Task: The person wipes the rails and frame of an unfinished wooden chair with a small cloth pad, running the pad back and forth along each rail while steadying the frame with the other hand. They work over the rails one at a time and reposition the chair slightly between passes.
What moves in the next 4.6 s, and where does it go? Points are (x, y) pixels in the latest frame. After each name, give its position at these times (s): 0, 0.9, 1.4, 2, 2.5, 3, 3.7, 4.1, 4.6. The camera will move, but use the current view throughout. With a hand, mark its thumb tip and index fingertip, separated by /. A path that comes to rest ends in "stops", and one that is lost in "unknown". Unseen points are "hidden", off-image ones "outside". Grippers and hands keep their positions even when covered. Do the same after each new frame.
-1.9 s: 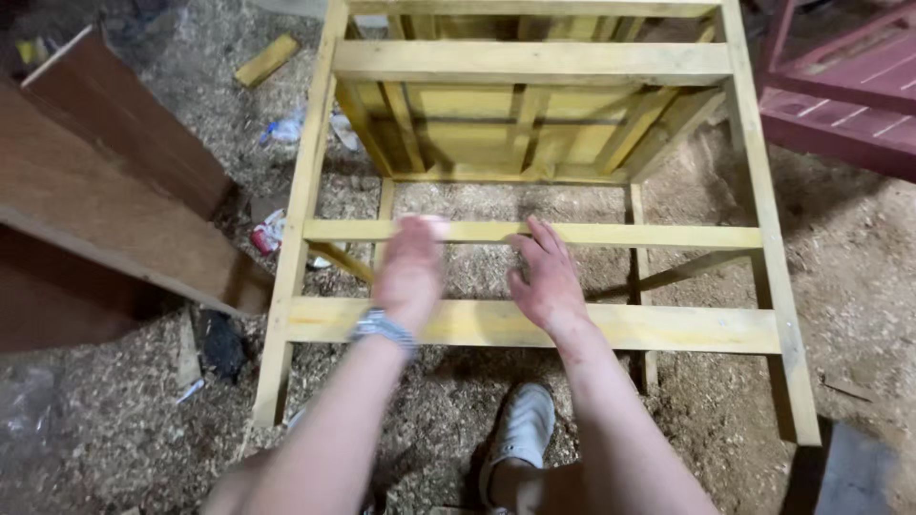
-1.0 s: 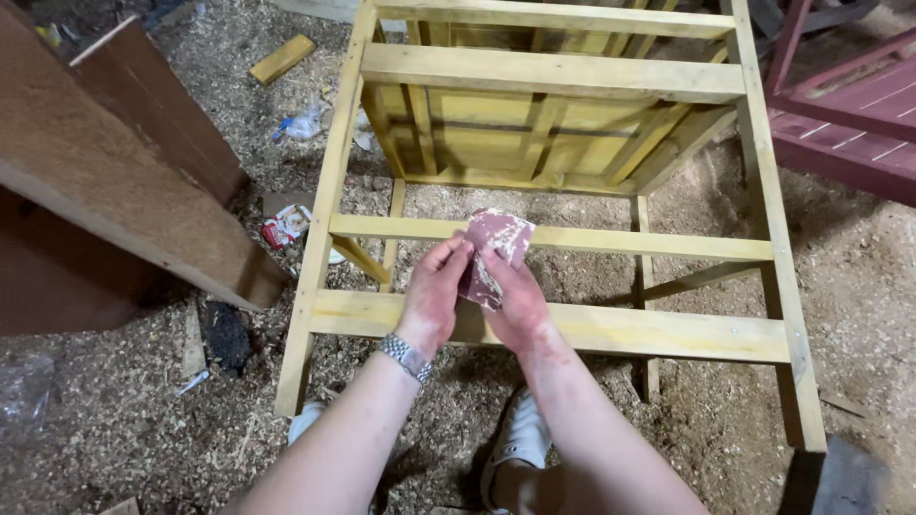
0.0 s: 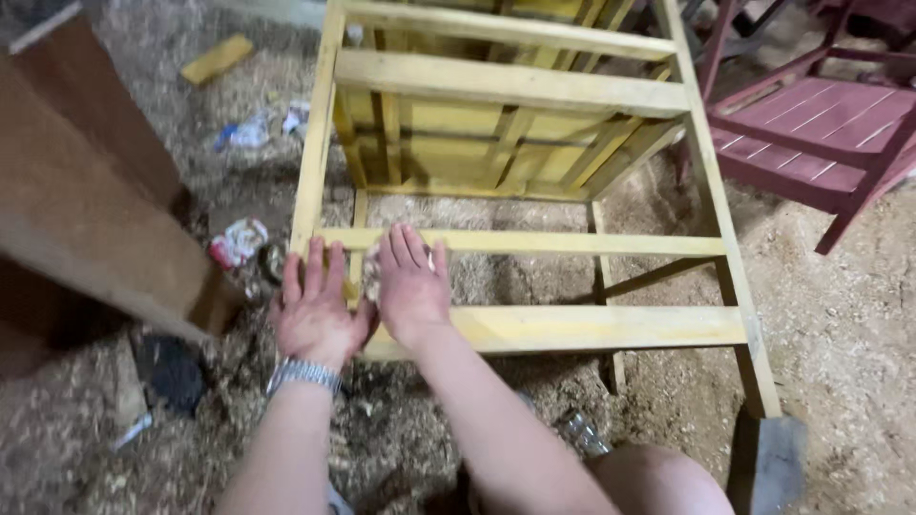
pink and white sanding pad: (389, 257) (549, 251) (401, 236) (354, 228) (364, 233) (359, 239) (427, 247) (576, 244) (559, 247)
left hand: (368, 295)/(333, 240) (364, 302)/(321, 245) (356, 293)/(310, 238) (355, 287)/(311, 230) (353, 290)/(308, 239) (352, 296)/(326, 237) (379, 254)/(351, 230) (383, 256)/(353, 240) (411, 278)/(399, 239)
right hand: (402, 256)/(380, 226) (555, 274)/(537, 240) (424, 256)/(409, 236) (362, 249)/(342, 228) (380, 252)/(339, 233) (369, 272)/(356, 226) (455, 280)/(428, 237) (576, 259)/(567, 236) (567, 279)/(538, 253)

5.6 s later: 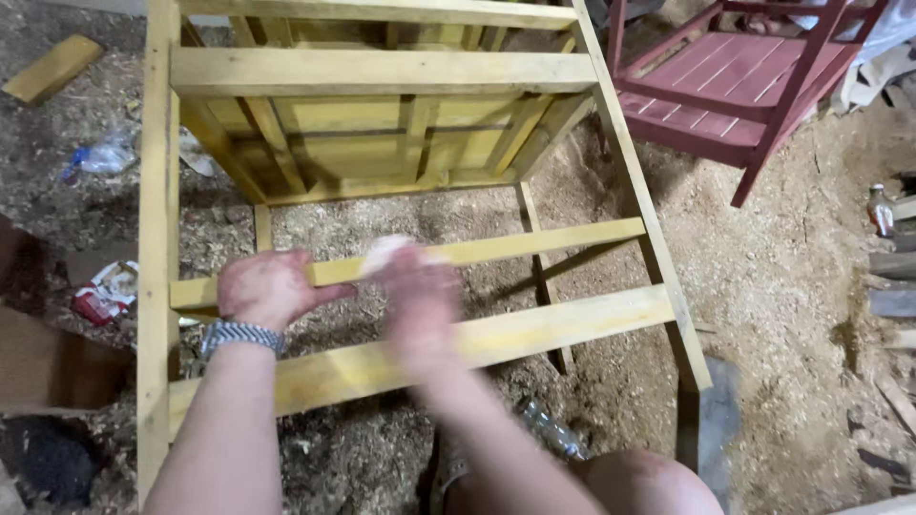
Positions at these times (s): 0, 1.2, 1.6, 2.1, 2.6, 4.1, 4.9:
pink and white sanding pad: (389, 256) (475, 243) (601, 228) (514, 241) (498, 245) (522, 232) (605, 231)
left hand: (357, 302)/(291, 271) (416, 324)/(378, 263) (426, 320)/(374, 265) (426, 322)/(375, 263) (421, 323)/(378, 263) (417, 324)/(370, 269) (417, 323)/(372, 268)
right hand: (407, 278)/(405, 237) (474, 280)/(465, 240) (600, 250)/(582, 230) (526, 272)/(510, 259) (528, 277)/(491, 238) (526, 266)/(526, 245) (607, 250)/(602, 211)

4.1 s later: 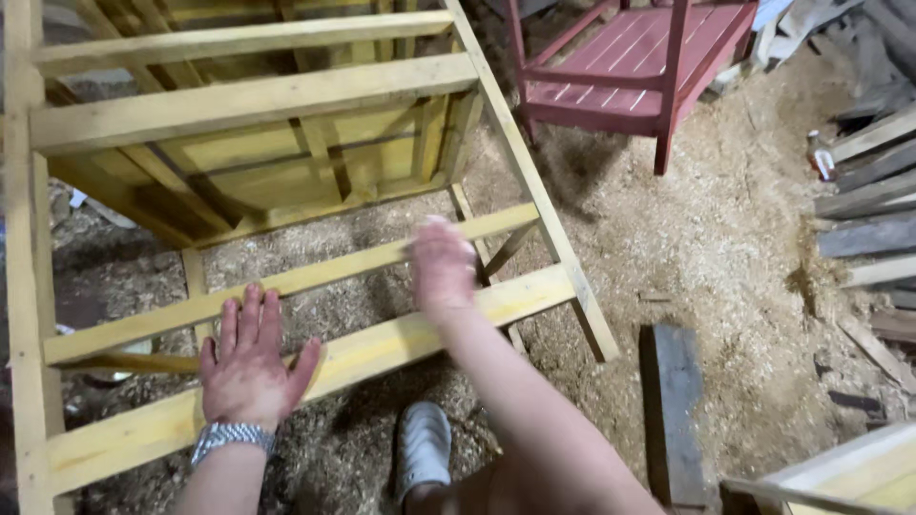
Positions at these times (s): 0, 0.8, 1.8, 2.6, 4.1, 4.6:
pink and white sanding pad: (435, 229) (510, 215) (508, 218) (400, 244) (312, 283) (319, 304)
left hand: (319, 337)/(266, 289) (319, 336)/(269, 289) (318, 341)/(267, 295) (318, 337)/(269, 286) (294, 288)/(293, 297) (286, 307)/(286, 290)
right hand: (444, 262)/(443, 241) (514, 233)/(504, 196) (507, 232)/(513, 197) (399, 277)/(404, 239) (347, 272)/(325, 244) (334, 294)/(320, 244)

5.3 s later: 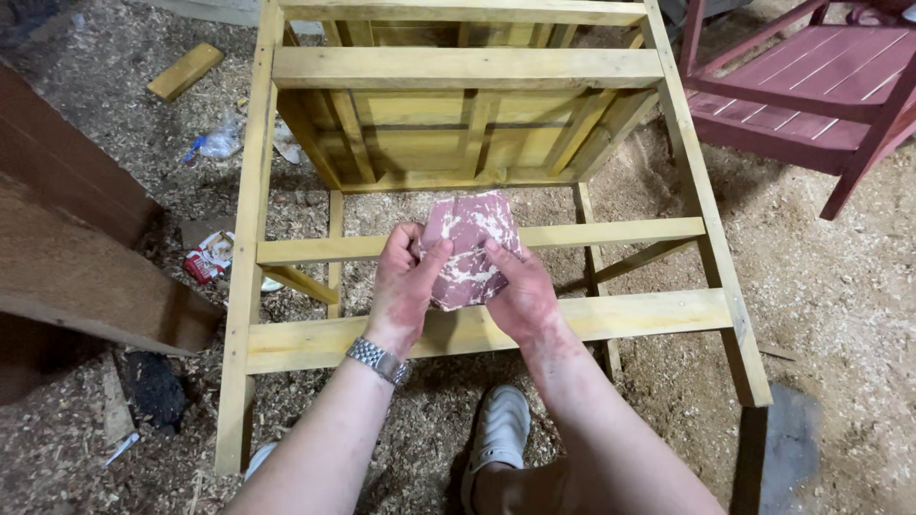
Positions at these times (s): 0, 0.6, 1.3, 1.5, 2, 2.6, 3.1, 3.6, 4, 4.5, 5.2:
pink and white sanding pad: (469, 249) (497, 234) (560, 226) (458, 235) (478, 234) (490, 230) (477, 226) (477, 230) (574, 229) (608, 227) (570, 217)
left hand: (449, 241)/(438, 238) (447, 258)/(434, 246) (454, 291)/(419, 235) (451, 303)/(420, 238) stops
right hand: (489, 245)/(478, 236) (516, 233)/(515, 211) (572, 256)/(555, 211) (465, 262)/(459, 225) (496, 260)/(473, 213) (502, 265)/(495, 211) (491, 268)/(482, 211) (496, 267)/(500, 211) (585, 257)/(596, 202) (621, 239)/(613, 225) (570, 240)/(565, 234)

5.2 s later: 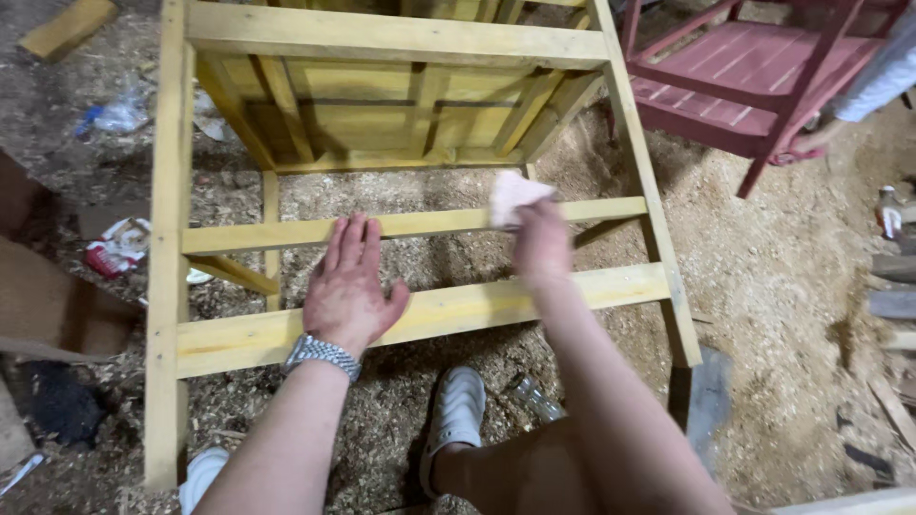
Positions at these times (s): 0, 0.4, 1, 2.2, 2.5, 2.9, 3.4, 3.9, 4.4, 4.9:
pink and white sanding pad: (518, 199) (561, 206) (576, 204) (545, 210) (604, 206) (504, 213) (495, 211) (490, 202) (468, 205) (450, 202)
left hand: (399, 283)/(366, 219) (402, 285)/(366, 222) (393, 288)/(360, 224) (387, 286)/(356, 220) (392, 289)/(358, 226) (393, 287)/(360, 225) (393, 291)/(362, 229) (329, 307)/(291, 250) (329, 307)/(295, 251) (336, 307)/(302, 248)
right hand: (518, 222)/(514, 216) (552, 222)/(555, 202) (565, 205)/(550, 198) (544, 222)/(532, 229) (593, 233)/(597, 236) (512, 244)/(511, 219) (495, 233)/(500, 222) (477, 214)/(480, 208) (456, 223)/(460, 203) (440, 234)/(446, 185)

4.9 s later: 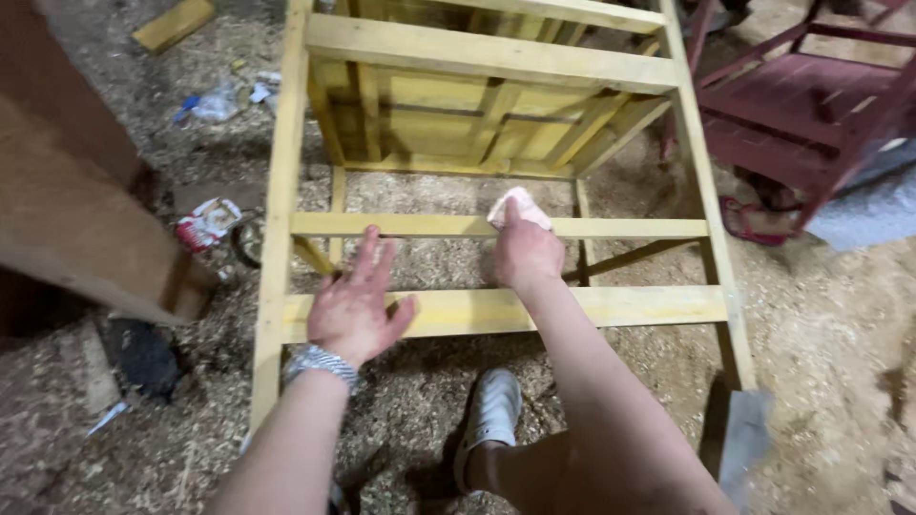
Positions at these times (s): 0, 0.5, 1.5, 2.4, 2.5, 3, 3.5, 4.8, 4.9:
pink and white sanding pad: (518, 210) (511, 200) (373, 179) (363, 220) (386, 219) (355, 203) (322, 196) (334, 204) (389, 204)
left hand: (413, 296)/(385, 240) (412, 296)/(385, 241) (369, 215)/(364, 191) (391, 217)/(390, 189) (412, 218)/(410, 190) (385, 237)/(375, 208) (348, 217)/(351, 191) (374, 225)/(357, 207) (412, 229)/(394, 215)
right hand: (506, 240)/(515, 195) (491, 211)/(489, 197) (507, 232)/(515, 206) (499, 259)/(507, 216) (498, 258)/(507, 215) (495, 256)/(505, 211) stops

